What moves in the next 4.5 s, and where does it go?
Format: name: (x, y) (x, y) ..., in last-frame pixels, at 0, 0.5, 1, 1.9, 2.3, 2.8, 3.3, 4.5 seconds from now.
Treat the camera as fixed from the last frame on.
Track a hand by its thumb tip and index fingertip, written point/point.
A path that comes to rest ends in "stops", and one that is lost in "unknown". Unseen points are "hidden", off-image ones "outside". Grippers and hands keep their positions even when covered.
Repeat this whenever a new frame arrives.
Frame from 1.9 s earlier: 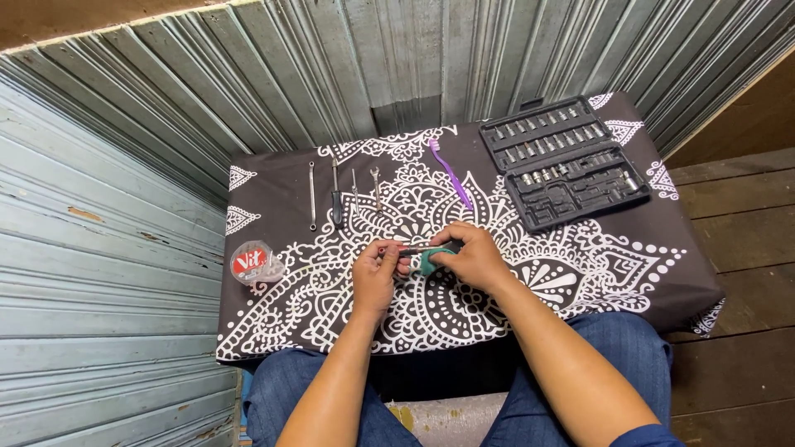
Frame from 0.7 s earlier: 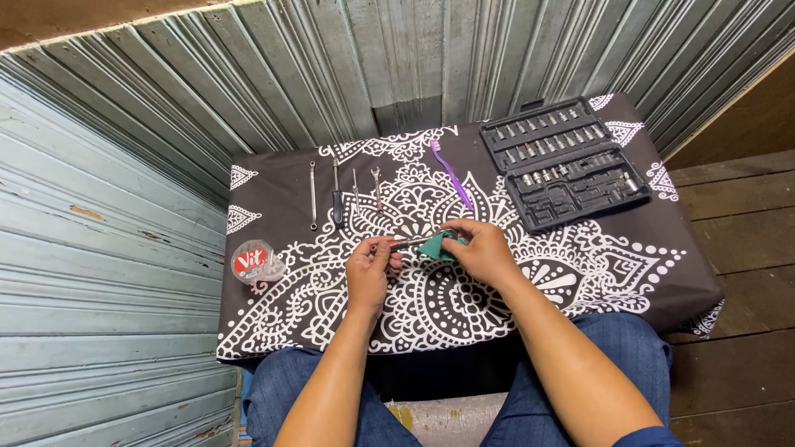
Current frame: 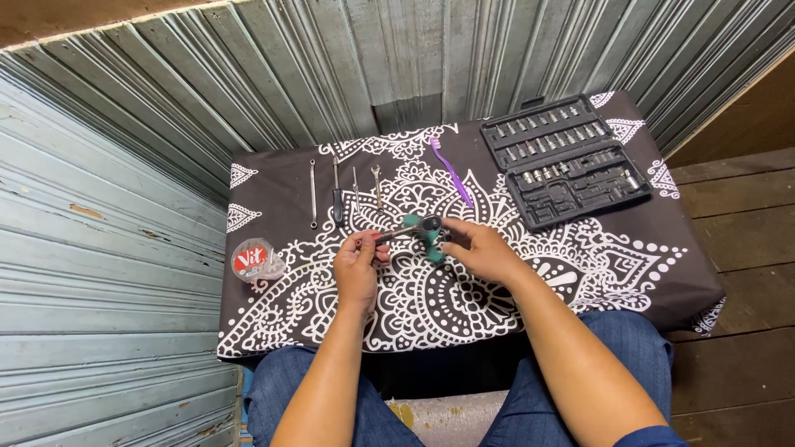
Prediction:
ratchet wrench with red and black handle: (400, 232) (435, 230) (447, 229) stops
green cloth: (429, 241) (415, 245) (418, 247) (422, 229) stops
left hand: (367, 233)/(377, 232) (395, 231)/(381, 217) (410, 252)/(409, 252) (423, 240)/(421, 238) (423, 236)/(423, 232) (430, 239)/(428, 236) (423, 236)/(421, 234) (419, 237)/(418, 235)
right hand: (445, 249)/(439, 223) (457, 227)/(449, 221) (477, 212)/(467, 216) (460, 221)/(453, 223) stops

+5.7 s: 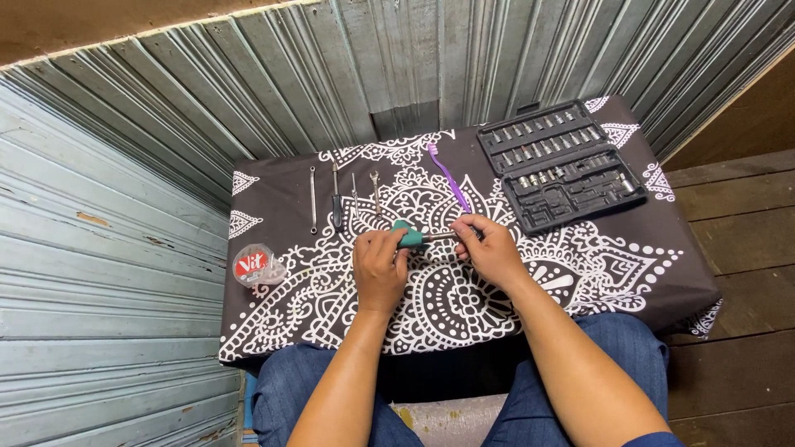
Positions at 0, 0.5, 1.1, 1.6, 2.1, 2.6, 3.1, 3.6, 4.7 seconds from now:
green cloth: (407, 235) (410, 242) (404, 234) (396, 229) (397, 230) (396, 230) (389, 230) (396, 235) (394, 233)
left hand: (410, 244)/(406, 231) (409, 239)/(406, 229) (385, 231)/(402, 235) (389, 232)/(399, 231) (389, 233)/(396, 233) (396, 233)/(402, 236) (382, 232)/(394, 234) (394, 233)/(405, 246) (391, 234)/(395, 235)

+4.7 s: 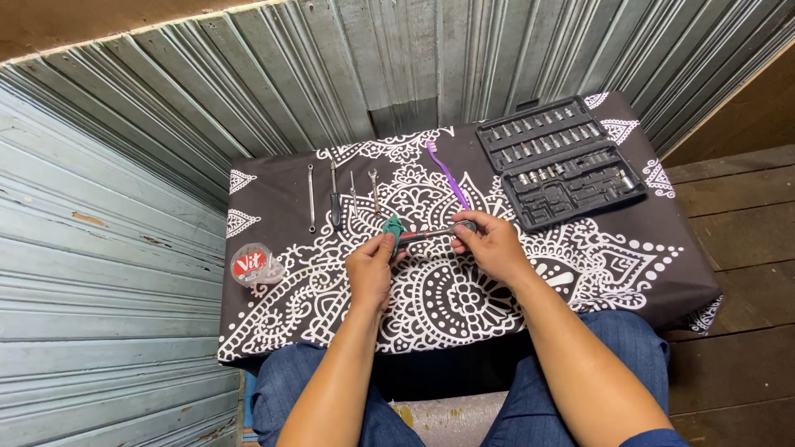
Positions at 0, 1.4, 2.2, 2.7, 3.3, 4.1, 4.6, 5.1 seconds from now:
ratchet wrench with red and black handle: (432, 232) (437, 231) (438, 231) (438, 232) (438, 230) (447, 214) (416, 232) (405, 228)
green cloth: (394, 231) (405, 244) (407, 242) (404, 244) (403, 246) (430, 253) (430, 253) (422, 252)
left hand: (391, 232)/(395, 233) (415, 239)/(413, 230) (412, 241)/(410, 236) (388, 234)/(394, 266) (400, 240)/(407, 249) (390, 232)/(393, 220) (382, 232)/(389, 226) (372, 230)/(380, 227)
right hand: (460, 227)/(455, 216) (464, 224)/(459, 213) (465, 225)/(460, 213) (464, 226)/(459, 215) (461, 227)/(457, 215) (480, 210)/(476, 200) (458, 223)/(461, 225) (430, 259)/(423, 250)

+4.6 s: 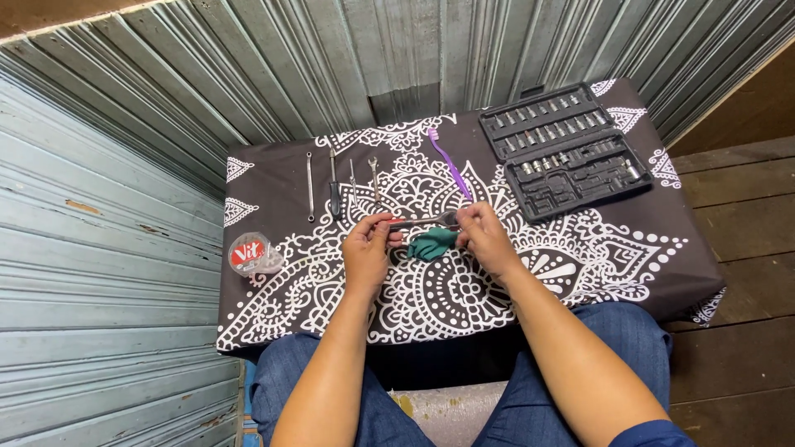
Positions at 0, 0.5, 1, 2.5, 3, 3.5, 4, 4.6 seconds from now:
green cloth: (431, 243) (424, 241) (442, 211) (456, 214) (452, 219) (456, 217) (447, 227) (453, 224)
right hand: (461, 212)/(463, 215) (432, 249)/(425, 240) (446, 221)/(443, 218) (465, 221)/(468, 220) (456, 228)/(460, 225) (456, 220)/(465, 218) (451, 230)/(448, 230) (462, 217)/(457, 215)

